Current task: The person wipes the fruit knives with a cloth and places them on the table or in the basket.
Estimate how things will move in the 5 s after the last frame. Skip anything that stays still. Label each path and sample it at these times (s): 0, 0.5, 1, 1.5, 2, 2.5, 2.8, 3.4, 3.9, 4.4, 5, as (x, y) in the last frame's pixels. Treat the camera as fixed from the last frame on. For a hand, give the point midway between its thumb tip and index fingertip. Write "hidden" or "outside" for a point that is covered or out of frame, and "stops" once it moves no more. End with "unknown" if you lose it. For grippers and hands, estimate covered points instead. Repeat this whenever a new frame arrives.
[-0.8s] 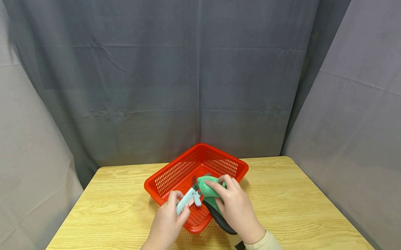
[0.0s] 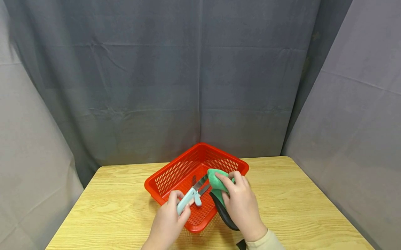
green cloth: (220, 183) (213, 188) (208, 192) (212, 188) (216, 186) (220, 183) (215, 185) (210, 190) (211, 189) (215, 186) (220, 183)
right hand: (224, 181) (218, 186) (213, 190) (217, 187) (221, 183) (224, 181) (221, 183) (216, 187) (216, 187) (221, 184) (224, 182)

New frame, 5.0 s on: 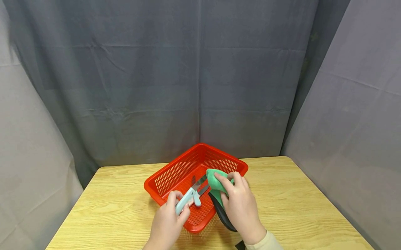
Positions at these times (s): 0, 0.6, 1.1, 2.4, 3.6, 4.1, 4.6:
green cloth: (219, 183) (206, 192) (205, 193) (215, 186) (220, 183) (224, 181) (223, 181)
right hand: (223, 182) (213, 190) (211, 192) (221, 184) (225, 181) (230, 178) (229, 178)

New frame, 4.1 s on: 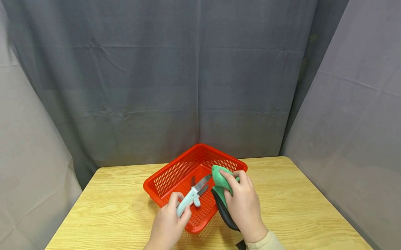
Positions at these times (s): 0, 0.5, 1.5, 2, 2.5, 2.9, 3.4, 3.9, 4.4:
left hand: (192, 202) (192, 201) (191, 201) (188, 199) (188, 194) (190, 194) stops

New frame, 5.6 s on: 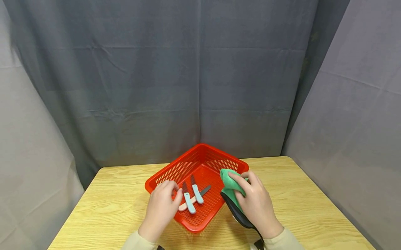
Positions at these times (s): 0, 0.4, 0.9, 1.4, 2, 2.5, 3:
green cloth: (231, 185) (234, 186) (244, 186) (254, 189) (259, 193) (261, 198) hidden
left hand: (186, 189) (183, 190) (177, 195) (171, 199) (167, 202) (166, 203) unknown
right hand: (237, 180) (241, 180) (249, 181) (257, 181) (261, 186) (263, 191) unknown

